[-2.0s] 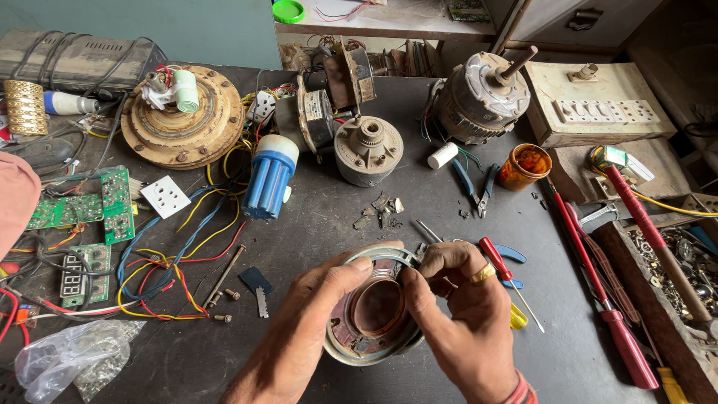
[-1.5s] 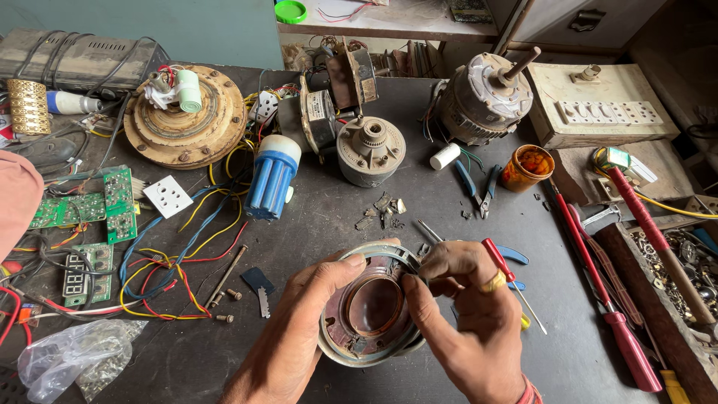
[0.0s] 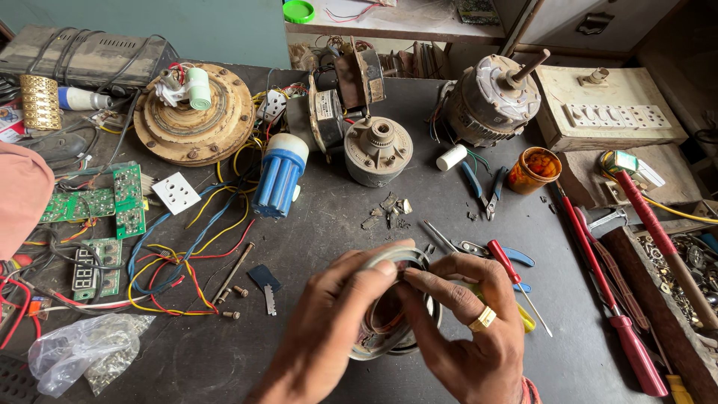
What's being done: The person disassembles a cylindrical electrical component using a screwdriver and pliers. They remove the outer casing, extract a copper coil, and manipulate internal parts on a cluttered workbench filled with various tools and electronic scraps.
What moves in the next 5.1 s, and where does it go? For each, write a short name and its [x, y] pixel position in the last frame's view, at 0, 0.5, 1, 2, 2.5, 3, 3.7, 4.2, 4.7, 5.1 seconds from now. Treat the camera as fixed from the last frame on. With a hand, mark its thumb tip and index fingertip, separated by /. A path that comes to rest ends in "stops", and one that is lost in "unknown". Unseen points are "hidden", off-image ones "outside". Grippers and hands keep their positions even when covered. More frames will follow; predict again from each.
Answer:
round grey metal driver cover: [387, 301] [390, 288] [390, 290] [407, 273] [412, 272] [416, 277] [410, 273] [402, 265] [383, 268] [380, 278]
left hand: [383, 264]/[406, 247] [399, 270]/[411, 254] [397, 274]/[405, 253] [410, 303]/[391, 229] [417, 313]/[402, 229] [420, 320]/[405, 232] [416, 309]/[401, 227] [403, 299]/[389, 221] [367, 255]/[357, 223] [372, 250]/[371, 247]
right hand: [405, 295]/[413, 272] [403, 298]/[411, 279] [392, 315]/[389, 305] [424, 290]/[410, 284] [427, 293]/[414, 282] [428, 288]/[413, 280] [425, 288]/[405, 277] [412, 300]/[401, 278] [403, 298]/[397, 263] [402, 300]/[397, 263]

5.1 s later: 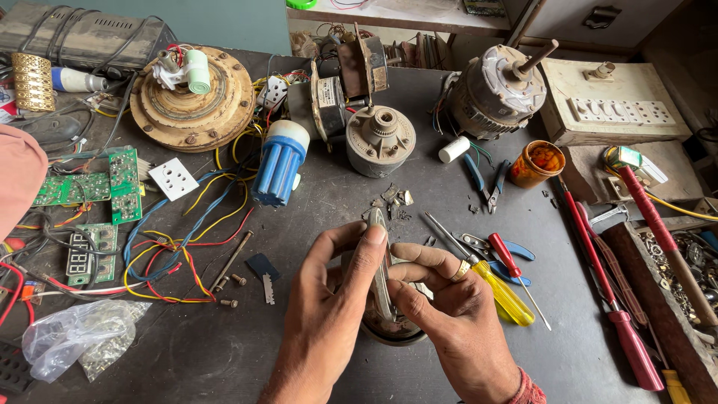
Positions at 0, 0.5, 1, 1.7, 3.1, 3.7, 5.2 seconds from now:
round grey metal driver cover: [380, 267] [377, 281] [361, 269] [373, 268] [379, 283] [324, 249] [361, 266]
brown diaphragm with copper coil: hidden hidden [368, 266] [380, 263] [380, 281] [325, 248] [360, 265]
left hand: [373, 238]/[371, 236] [372, 233]/[363, 256] [329, 209]/[353, 249] [354, 219]/[375, 259] [339, 229]/[343, 232] [260, 206]/[293, 196] [311, 208]/[318, 211]
right hand: [402, 290]/[397, 253] [401, 290]/[396, 256] [394, 302]/[383, 281] [392, 288]/[383, 289] [429, 262]/[429, 231] [471, 235]/[457, 232] [418, 281]/[426, 248]

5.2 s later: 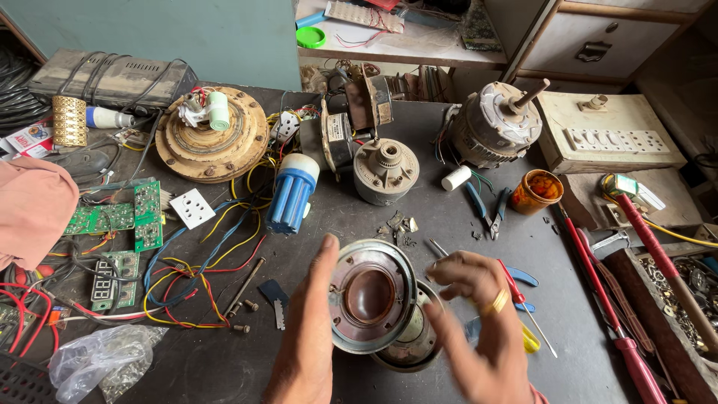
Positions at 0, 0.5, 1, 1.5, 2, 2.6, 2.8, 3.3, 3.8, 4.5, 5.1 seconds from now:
round grey metal driver cover: [370, 296] [374, 302] [378, 297] [407, 295] [369, 273] [365, 271] [371, 274] [409, 306] [422, 325] [422, 332] [423, 313]
brown diaphragm with copper coil: [369, 295] [373, 302] [378, 298] [374, 287] [369, 274] [366, 271] [372, 274] [409, 303] [423, 323] [422, 328] [424, 311]
round metal magnet housing: [404, 325] [404, 325] [404, 325] [404, 325] [404, 325] [386, 339] [359, 364] [302, 349] stops
small red-handled screwdriver: [519, 299] [519, 299] [519, 299] [519, 299] [519, 299] [519, 299] [519, 299] [519, 299] [523, 293] [579, 295] [579, 295]
dark blue-handled cutting pliers: [491, 214] [491, 214] [491, 214] [491, 214] [491, 214] [491, 214] [491, 214] [491, 214] [491, 214] [480, 217] [473, 395]
white cylindrical capacitor: [455, 178] [455, 178] [455, 178] [455, 178] [455, 178] [455, 178] [455, 178] [455, 178] [455, 178] [458, 179] [469, 186]
left hand: [323, 241]/[328, 242] [340, 254]/[366, 284] [355, 246]/[369, 270] [429, 355]/[401, 252] [327, 242]/[350, 225] [301, 247]/[357, 236] [307, 249]/[363, 237] [362, 278]/[382, 276] [388, 295]/[389, 299] [374, 311]/[380, 308] [375, 315]/[396, 326]
right hand: [425, 311]/[432, 278] [358, 368]/[377, 304] [418, 298]/[423, 273] [460, 286]/[416, 269] [491, 278]/[434, 266] [410, 313]/[410, 293] [364, 354]/[369, 321] [501, 289]/[499, 280] [522, 302]/[518, 277] [506, 219]/[478, 201] [487, 337]/[477, 365]

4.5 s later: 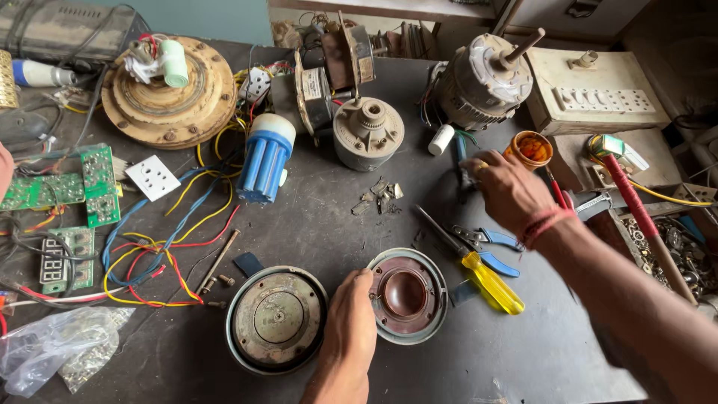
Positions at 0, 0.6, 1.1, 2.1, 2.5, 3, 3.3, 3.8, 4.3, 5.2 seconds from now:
round grey metal driver cover: [404, 296] [405, 278] [413, 275] [392, 253] [396, 252] [405, 249] [397, 249] [396, 261] [401, 278] [380, 263]
brown diaphragm with copper coil: [404, 293] [406, 276] [414, 274] [392, 253] [397, 252] [408, 249] [398, 249] [399, 261] [404, 278] [381, 262]
dark blue-handled cutting pliers: [464, 177] [461, 357] [424, 367] [413, 316] [417, 317] [420, 307] [416, 311] [463, 300] [468, 290] [434, 319]
left hand: [355, 278]/[361, 275] [357, 281]/[378, 291] [379, 268]/[375, 272] [368, 269]/[356, 257] [371, 266]/[363, 256] [390, 263]/[374, 253] [379, 265]/[363, 258] [373, 260]/[361, 246] [385, 257]/[387, 234] [370, 318]/[373, 205]
right hand: [488, 182]/[460, 164] [469, 299]/[458, 326] [417, 352]/[413, 344] [406, 302]/[391, 311] [411, 296]/[392, 304] [405, 292]/[404, 311] [396, 319]/[399, 307] [438, 276]/[444, 276] [449, 271]/[458, 260] [405, 315]/[416, 308]

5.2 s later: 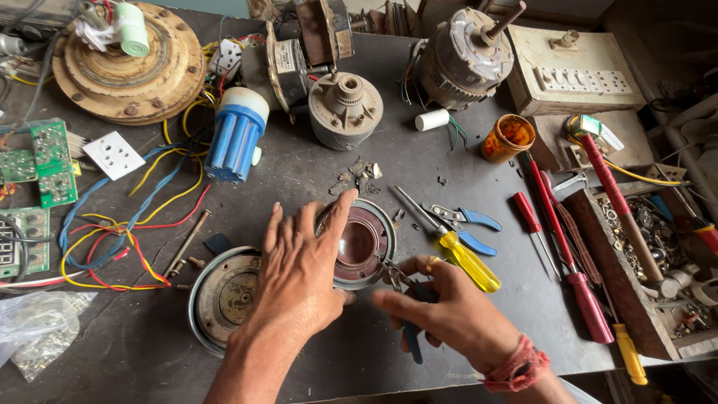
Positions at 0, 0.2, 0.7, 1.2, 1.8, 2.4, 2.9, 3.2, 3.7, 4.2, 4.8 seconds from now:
round grey metal driver cover: [356, 244] [354, 244] [356, 242] [356, 242] [358, 242] [362, 243] [365, 247] [362, 249] [371, 253] stops
brown diaphragm with copper coil: [356, 242] [355, 243] [357, 241] [358, 241] [360, 241] [363, 242] [373, 240] [465, 211] [462, 190] stops
round metal magnet housing: [239, 301] [239, 301] [239, 301] [239, 301] [239, 301] [239, 301] [239, 301] [239, 301] [239, 301] [252, 300] [206, 306]
dark blue-handled cutting pliers: [409, 301] [402, 298] [416, 283] [406, 278] [400, 276] [441, 258] [465, 280] stops
left hand: [346, 301]/[348, 183] [343, 298]/[349, 185] [346, 293]/[349, 182] [339, 292]/[353, 185] [336, 291]/[360, 187] [362, 303]/[358, 184] [381, 312]/[350, 195] [378, 317]/[347, 197] [388, 321]/[355, 194] [289, 346]/[289, 250] [377, 276]/[301, 183]
right hand: [381, 296]/[392, 289] [374, 298]/[393, 274] [404, 284]/[404, 258] [397, 282]/[397, 254] [390, 277]/[393, 261] [425, 249]/[436, 231] [393, 266]/[394, 251] [481, 219]/[476, 216] [408, 253]/[390, 249] [400, 258]/[391, 258] [404, 259]/[396, 251]

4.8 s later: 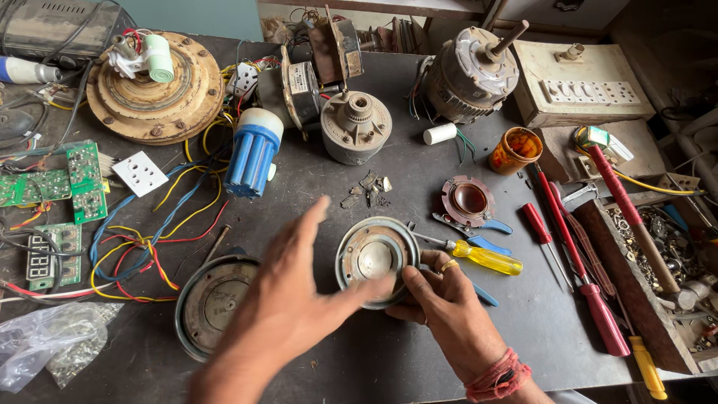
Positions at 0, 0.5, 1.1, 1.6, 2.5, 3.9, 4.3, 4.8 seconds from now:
round grey metal driver cover: [377, 261] [360, 260] [368, 260] [361, 285] [365, 278] [369, 269] stops
small red-handled screwdriver: [546, 241] [546, 241] [546, 241] [546, 241] [536, 229] [434, 237] [427, 233] [423, 236]
left hand: [384, 284]/[313, 196] [327, 214]/[327, 223] [362, 235]/[345, 219] [379, 336]/[340, 228] [379, 336]/[346, 231] [400, 311]/[338, 235] stops
right hand: [411, 269]/[403, 261] [400, 287]/[386, 266] [408, 276]/[410, 251] [398, 298]/[395, 284] [535, 233]/[542, 226] [429, 232]/[427, 231] [422, 231]/[419, 227] [423, 233]/[416, 231]

